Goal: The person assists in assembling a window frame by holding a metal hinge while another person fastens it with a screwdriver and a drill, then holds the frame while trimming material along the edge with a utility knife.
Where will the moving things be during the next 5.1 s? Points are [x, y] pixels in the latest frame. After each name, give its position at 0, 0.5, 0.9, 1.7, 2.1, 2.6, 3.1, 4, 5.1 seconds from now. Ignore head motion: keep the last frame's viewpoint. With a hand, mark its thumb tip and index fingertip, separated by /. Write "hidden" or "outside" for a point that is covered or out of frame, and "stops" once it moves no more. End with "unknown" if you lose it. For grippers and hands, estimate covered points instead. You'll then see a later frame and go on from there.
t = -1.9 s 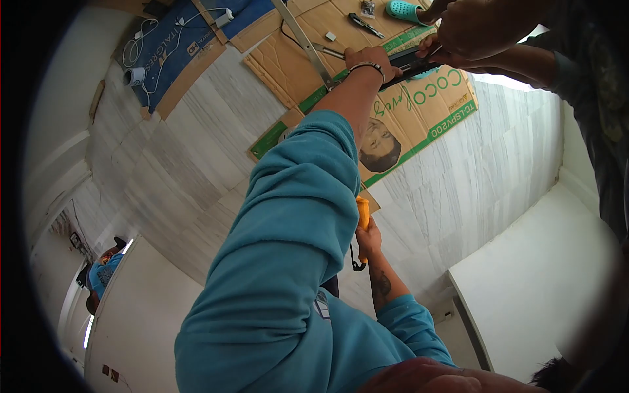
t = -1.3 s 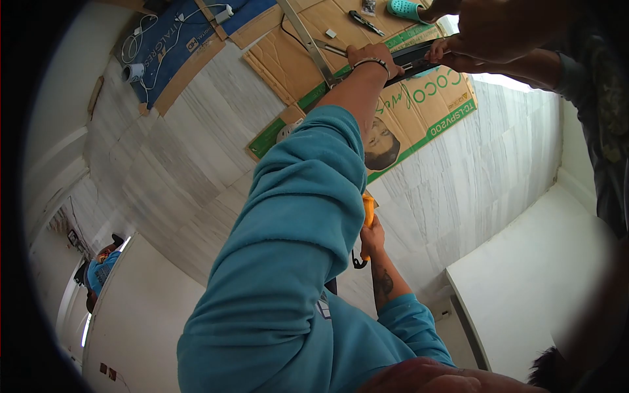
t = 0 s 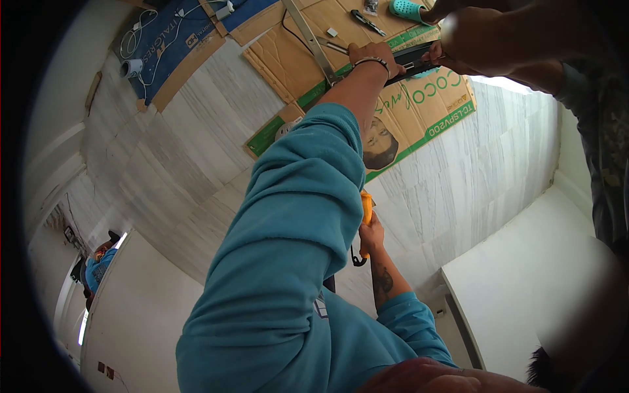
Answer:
orange corded electric drill: [367, 208] [366, 207] [367, 207] [368, 207] [367, 206] [368, 206] [366, 207] [365, 209] [390, 211]
left hand: [404, 73]/[380, 62] [405, 72]/[379, 62] [403, 70]/[379, 62] [401, 69]/[378, 60] [401, 68]/[376, 60] [404, 69]/[379, 61] [404, 70]/[379, 63] [404, 71]/[379, 65] [369, 80]/[364, 50]

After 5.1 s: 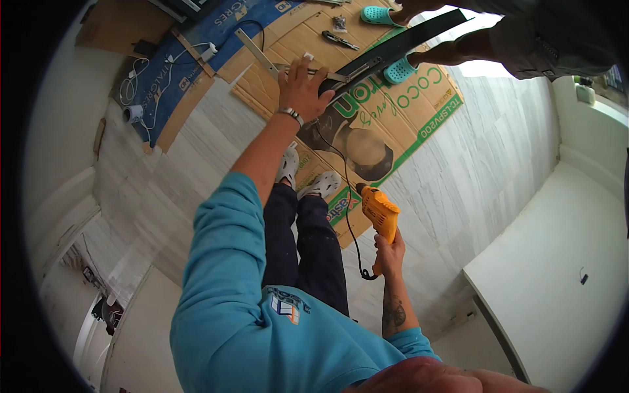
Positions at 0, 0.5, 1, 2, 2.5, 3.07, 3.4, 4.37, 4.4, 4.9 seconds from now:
orange corded electric drill: [380, 213] [377, 219] [370, 226] [370, 229] [369, 226] [369, 226] [369, 223] [349, 173] stops
dark window frame with metal hinge: [371, 62] [372, 75] [368, 80] [344, 99] [340, 105] [339, 113] [320, 112] [302, 125] [304, 127] [326, 143]
left hand: [331, 93]/[321, 67] [323, 105]/[319, 104] [323, 107]/[322, 107] [317, 104]/[316, 102] [322, 107]/[313, 109] [327, 120]/[316, 119] [328, 116]/[314, 116] [297, 141]/[290, 125] [297, 143]/[292, 128] [291, 143]/[287, 139]
right hand: [379, 238]/[384, 227] [376, 247]/[383, 232] [369, 252]/[376, 238] [370, 251]/[377, 238] [368, 250]/[377, 235] [369, 251]/[376, 237] [370, 247]/[377, 233] [353, 189]/[345, 181] [353, 188]/[345, 180] [351, 194]/[344, 183]

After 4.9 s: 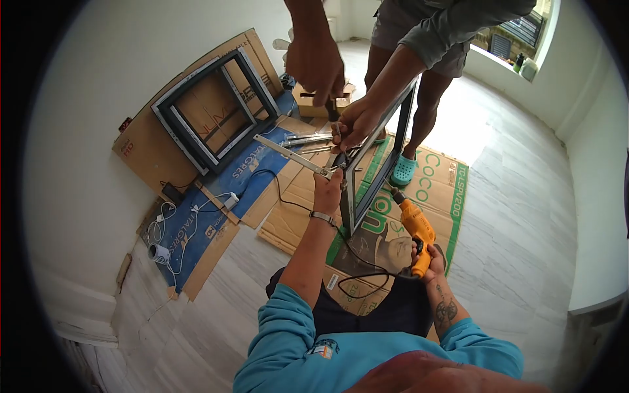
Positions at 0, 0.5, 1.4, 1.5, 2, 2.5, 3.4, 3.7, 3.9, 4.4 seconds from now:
orange corded electric drill: [417, 226] [417, 230] [434, 237] [436, 232] [467, 133] [419, 97] [417, 86] stops
dark window frame with metal hinge: [369, 157] [370, 172] [348, 169] [346, 168] [342, 158] [349, 149] [362, 137] [361, 139] stops
left hand: [338, 169]/[334, 171] [337, 170]/[331, 175] [333, 166]/[328, 172] [333, 167]/[327, 174] [334, 168]/[328, 172] [334, 163]/[332, 165] [348, 161]/[348, 164] stops
right hand: [430, 244]/[418, 239] [430, 250]/[417, 245] [447, 268]/[433, 259] [451, 266]/[435, 256] [519, 160]/[511, 156] [457, 104]/[465, 103] [439, 85]/[445, 82] [443, 87]/[447, 82] stops

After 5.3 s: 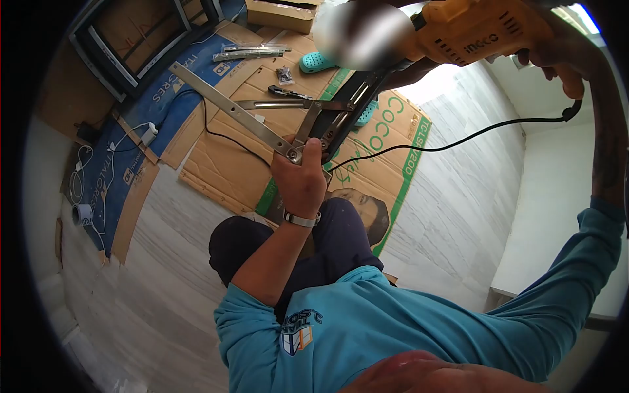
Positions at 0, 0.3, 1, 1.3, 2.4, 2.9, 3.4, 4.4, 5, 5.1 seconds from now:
orange corded electric drill: [479, 34] [474, 31] [476, 31] [480, 28] [491, 40] [492, 40] [497, 45] [493, 39] [516, 53] [524, 84]
dark window frame with metal hinge: [349, 106] [348, 108] [349, 104] [349, 101] [352, 102] [350, 103] [355, 105] [350, 99] [354, 90] [360, 85]
left hand: [314, 140]/[310, 139] [317, 141]/[312, 139] [314, 139]/[309, 139] [314, 134]/[308, 134] [315, 135]/[311, 135] [313, 137]/[309, 135] [317, 138]/[312, 136] [309, 132]/[306, 129] stops
right hand: [539, 57]/[503, 20] [530, 59]/[493, 14] [531, 63]/[497, 24] [530, 52]/[499, 22] [540, 64]/[516, 34] [541, 67]/[515, 31] [548, 75]/[512, 26] [539, 67]/[510, 35] [561, 88]/[550, 56] [567, 123]/[556, 96]

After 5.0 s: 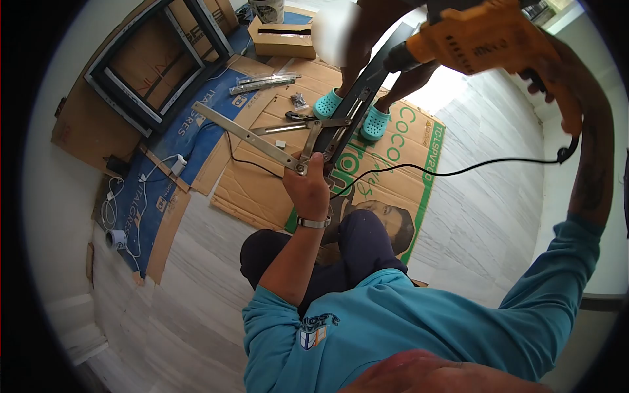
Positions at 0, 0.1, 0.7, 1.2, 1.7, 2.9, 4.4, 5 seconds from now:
orange corded electric drill: [486, 44] [504, 73] [454, 234] [522, 237] [443, 230] [434, 227] stops
dark window frame with metal hinge: [350, 113] [355, 108] [362, 115] [383, 126] [381, 123] [375, 135] [363, 130] [365, 131]
left hand: [316, 152]/[314, 151] [316, 151]/[315, 149] [316, 152]/[315, 150] [324, 152]/[323, 163] [329, 155]/[324, 154] [335, 157]/[323, 167] [329, 150]/[316, 161] [329, 151]/[318, 163]
right hand: [534, 66]/[523, 36] [551, 100]/[540, 75] [458, 254]/[449, 244] [505, 263]/[507, 237] [444, 245]/[440, 231] [438, 242]/[429, 230] [434, 235]/[426, 226] [436, 237]/[427, 227]

